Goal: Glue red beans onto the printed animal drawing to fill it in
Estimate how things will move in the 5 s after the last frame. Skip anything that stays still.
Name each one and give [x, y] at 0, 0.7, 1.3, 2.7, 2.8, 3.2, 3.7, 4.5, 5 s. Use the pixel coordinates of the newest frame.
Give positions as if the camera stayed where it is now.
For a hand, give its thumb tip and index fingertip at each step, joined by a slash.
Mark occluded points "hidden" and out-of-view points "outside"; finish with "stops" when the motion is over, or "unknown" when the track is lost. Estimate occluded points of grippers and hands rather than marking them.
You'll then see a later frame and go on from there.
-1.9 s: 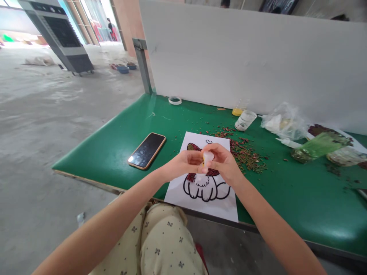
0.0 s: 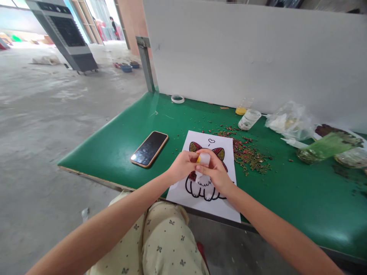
left hand: [206, 167]/[201, 169] [204, 168]/[201, 170] [206, 167]/[204, 169] [211, 172]/[213, 162] [211, 166]/[211, 157] [210, 164]/[210, 157] [207, 166]/[211, 162] [204, 167]/[208, 164] [212, 162]/[212, 164]
right hand: [196, 167]/[199, 154] [196, 167]/[199, 155] [197, 166]/[198, 156] [206, 159]/[200, 151] [208, 159]/[197, 147] [199, 167]/[197, 146] [197, 166]/[198, 154] [198, 165]/[200, 154] [209, 155]/[199, 151]

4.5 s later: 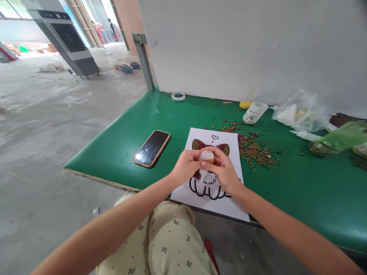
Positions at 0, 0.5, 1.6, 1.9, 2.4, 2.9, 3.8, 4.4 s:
white glue bottle with yellow label: [206, 163] [207, 161] [207, 159] [207, 160] [206, 162] [207, 163] [217, 156] [213, 157]
left hand: [208, 164]/[212, 162] [215, 159]/[216, 161] [215, 165]/[218, 159] [216, 164]/[218, 160] [215, 164]/[213, 164] [214, 165]/[211, 168] [195, 173]/[192, 171] [181, 185]/[179, 186]
right hand: [201, 163]/[203, 152] [212, 152]/[202, 148] [209, 167]/[198, 145] [200, 166]/[198, 147] [200, 164]/[198, 151] [200, 165]/[199, 153] [221, 141]/[209, 145] [216, 145]/[209, 146]

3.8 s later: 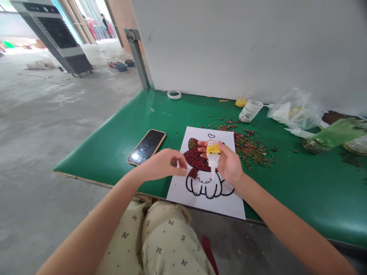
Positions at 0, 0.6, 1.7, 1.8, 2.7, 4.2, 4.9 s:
left hand: [191, 173]/[188, 171] [177, 185]/[175, 187] [195, 157]/[192, 161] [195, 156]/[192, 160] [185, 147]/[184, 150] [184, 148]/[187, 151] [178, 149]/[182, 149]

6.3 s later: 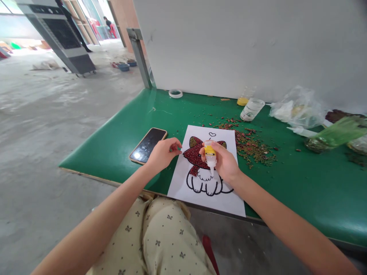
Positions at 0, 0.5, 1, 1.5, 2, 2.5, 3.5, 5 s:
white glue bottle with yellow label: [210, 156] [210, 156] [210, 156] [210, 156] [210, 156] [209, 156] [210, 156] [202, 160]
left hand: [179, 150]/[180, 149] [180, 153]/[181, 150] [168, 141]/[171, 139] [168, 143]/[173, 141] [174, 144]/[175, 146] [169, 135]/[169, 139] [159, 119]/[180, 123] [204, 170]/[203, 161]
right hand: [211, 142]/[205, 145] [210, 143]/[205, 145] [211, 142]/[206, 146] [210, 143]/[205, 146] [210, 143]/[204, 145] [209, 143]/[204, 146] [210, 143]/[205, 145] [199, 156]/[201, 151]

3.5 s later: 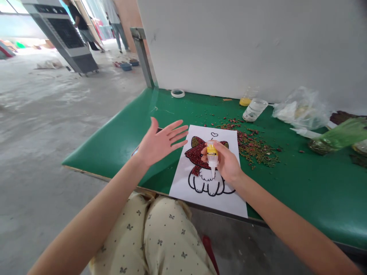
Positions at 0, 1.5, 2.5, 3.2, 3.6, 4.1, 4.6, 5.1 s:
white glue bottle with yellow label: [212, 156] [204, 160] [200, 166] [202, 163] stops
left hand: [162, 118]/[183, 123] [207, 170]/[206, 161] [201, 169]/[206, 167] [201, 167]/[206, 164] [201, 165]/[204, 166] stops
right hand: [213, 143]/[207, 145] [202, 156]/[204, 151] [194, 169]/[194, 158] [195, 167]/[195, 154] [195, 166]/[195, 152] stops

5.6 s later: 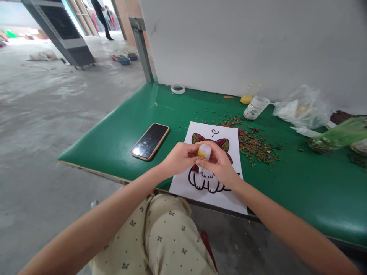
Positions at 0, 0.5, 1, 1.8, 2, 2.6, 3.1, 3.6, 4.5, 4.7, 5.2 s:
white glue bottle with yellow label: [203, 157] [203, 157] [202, 158] [200, 156] [200, 156] [199, 159] [196, 148] [178, 146] [172, 143] stops
left hand: [199, 161]/[203, 162] [199, 161]/[202, 163] [200, 162]/[201, 163] [197, 160]/[200, 161] [196, 160]/[199, 161] [195, 163]/[198, 166] [199, 153]/[198, 150] [178, 147]/[177, 145] [180, 156]/[194, 150] [184, 158]/[199, 149] [187, 162]/[197, 147]
right hand: [196, 162]/[197, 147] [196, 162]/[198, 147] [195, 164]/[197, 149] [194, 163]/[195, 147] [193, 163]/[195, 147] [192, 167]/[194, 151] [218, 140]/[204, 143] [269, 121]/[268, 122] [261, 132]/[258, 133] [254, 133]/[250, 134] [250, 135]/[247, 134]

